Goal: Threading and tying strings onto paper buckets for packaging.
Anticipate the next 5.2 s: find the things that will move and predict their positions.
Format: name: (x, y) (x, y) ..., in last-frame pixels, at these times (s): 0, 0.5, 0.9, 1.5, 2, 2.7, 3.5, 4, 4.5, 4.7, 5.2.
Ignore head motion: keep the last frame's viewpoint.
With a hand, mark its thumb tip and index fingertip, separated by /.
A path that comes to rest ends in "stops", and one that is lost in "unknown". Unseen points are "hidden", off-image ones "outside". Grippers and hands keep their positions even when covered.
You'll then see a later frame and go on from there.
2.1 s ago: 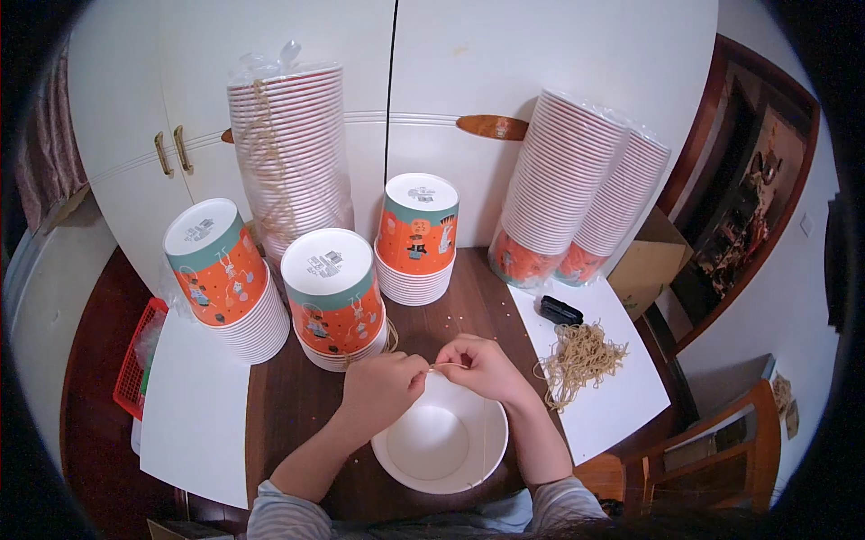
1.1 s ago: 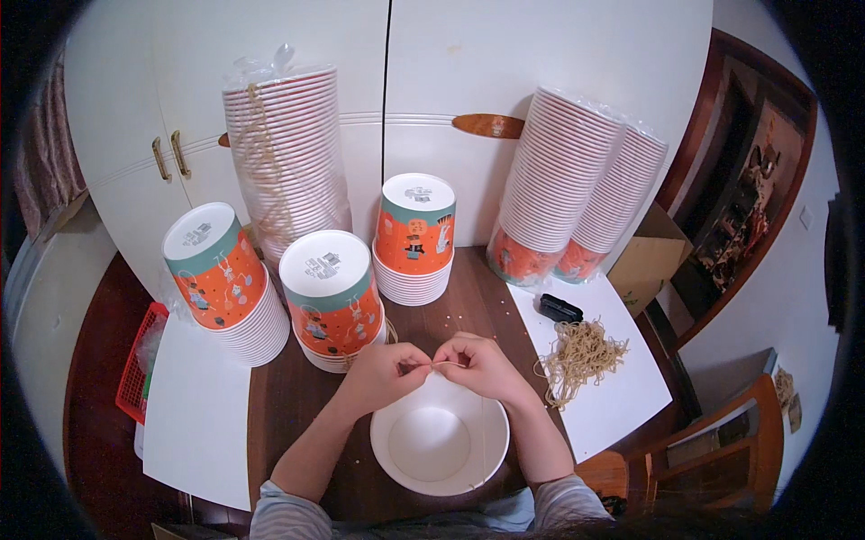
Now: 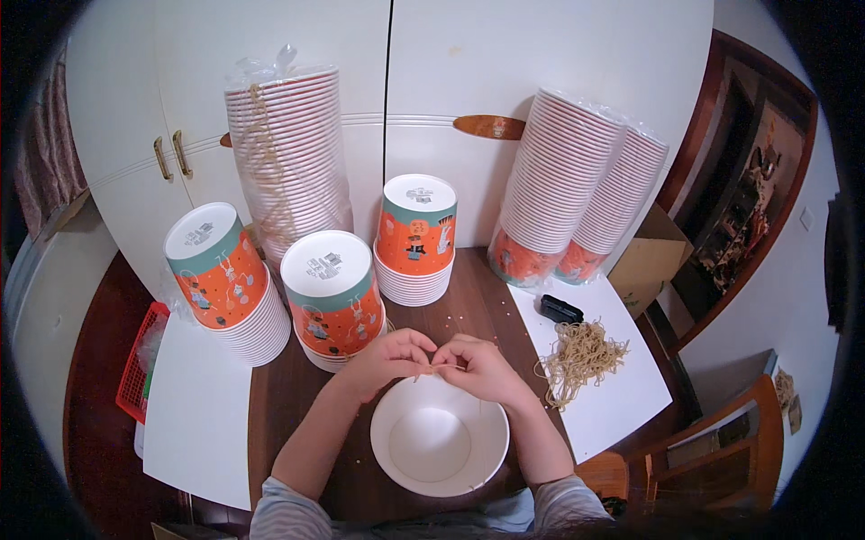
orange and teal paper bucket: (439, 433) (441, 434) (441, 433) (441, 433) (436, 436) (431, 435) (433, 435) (431, 436) (435, 423) (450, 426) (491, 358)
tan twine string: (438, 369) (429, 370) (432, 371) (431, 371) (425, 375) (419, 374) (418, 360) (419, 359) (429, 356) (437, 359) (450, 368)
left hand: (427, 369)/(432, 349) (424, 367)/(429, 346) (426, 385)/(425, 372) (423, 376)/(415, 369) (419, 374)/(417, 371) (416, 363)/(416, 363) (407, 349)/(406, 350) (409, 348)/(404, 348) (409, 358)/(406, 355) (414, 379)/(411, 368) (445, 373)/(436, 346)
right hand: (439, 371)/(438, 364) (438, 370)/(436, 362) (440, 365)/(439, 362) (437, 370)/(436, 366) (432, 376)/(432, 368) (428, 377)/(429, 372) (438, 370)/(437, 368) (435, 374)/(437, 370) (451, 364)/(450, 348) (464, 346)/(466, 332) (468, 368)/(469, 356)

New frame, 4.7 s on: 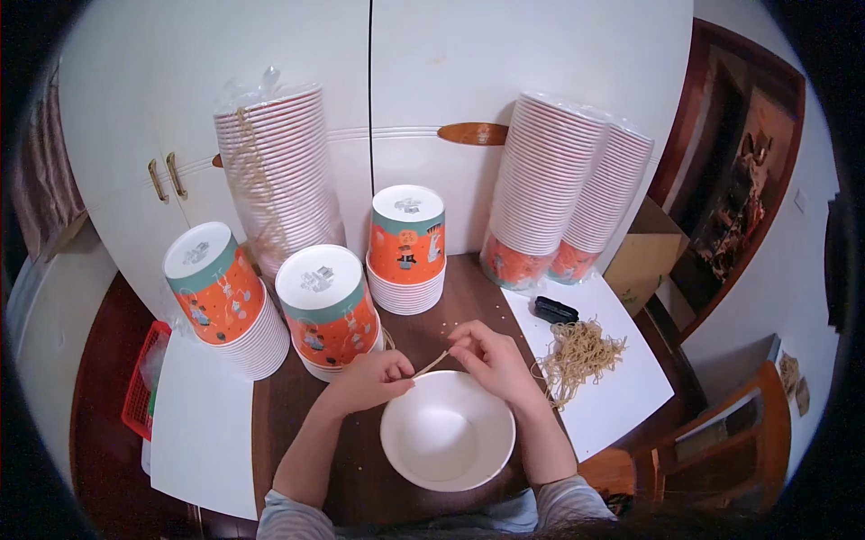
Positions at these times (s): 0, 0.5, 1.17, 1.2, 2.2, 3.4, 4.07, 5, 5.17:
orange and teal paper bucket: (447, 429) (484, 361) (493, 355) (493, 355) (488, 362) (455, 378) (459, 378) stops
tan twine string: (431, 364) (443, 373) (446, 377) (446, 377) (434, 396) (485, 369) (491, 377) stops
left hand: (410, 385)/(406, 375) (440, 378)/(431, 352) (440, 387)/(435, 376) (439, 386)/(434, 376) (424, 391)/(419, 386) (442, 442)/(440, 435) (429, 424)/(425, 422) (424, 420)/(420, 415) (423, 420)/(415, 416)
right hand: (457, 351)/(457, 337) (460, 372)/(461, 360) (452, 381)/(454, 370) (451, 381)/(452, 369) (443, 419)/(442, 398) (450, 451)/(453, 449) (446, 460)/(448, 460) (450, 464)/(454, 462) (450, 465)/(457, 465)

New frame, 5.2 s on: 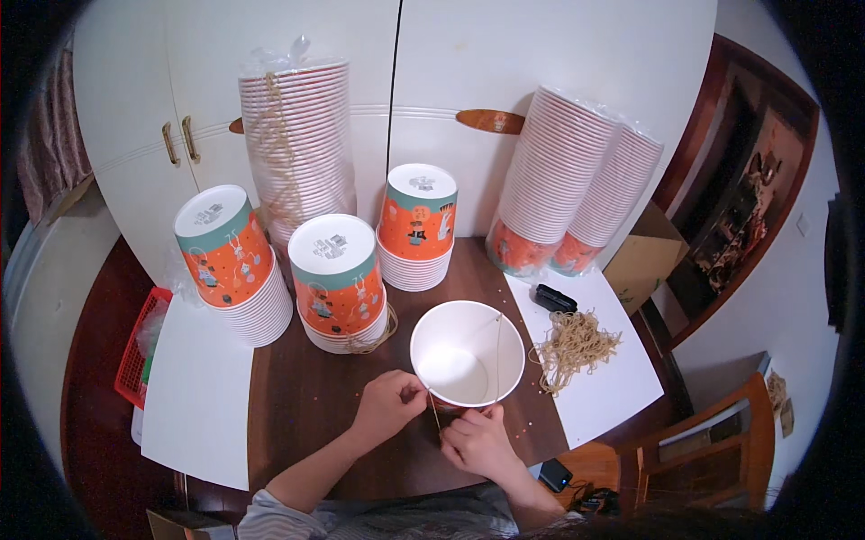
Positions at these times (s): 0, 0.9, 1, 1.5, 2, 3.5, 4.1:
orange and teal paper bucket: (466, 356) (421, 393) (413, 376) (360, 231) (355, 248) (354, 274) (353, 275)
tan twine string: (497, 359) (427, 342) (414, 308) hidden hidden hidden hidden
left hand: (424, 394)/(417, 390) (359, 347)/(362, 322) (341, 335)/(349, 319) (292, 275)/(300, 274) (296, 281)/(308, 272) (305, 300)/(308, 293) (305, 301)/(310, 292)
right hand: (447, 441)/(454, 442) (499, 356)/(493, 353) (484, 313)/(476, 311) (393, 211)/(387, 213) (388, 243)/(386, 246) (397, 279)/(387, 281) (395, 282)/(387, 280)

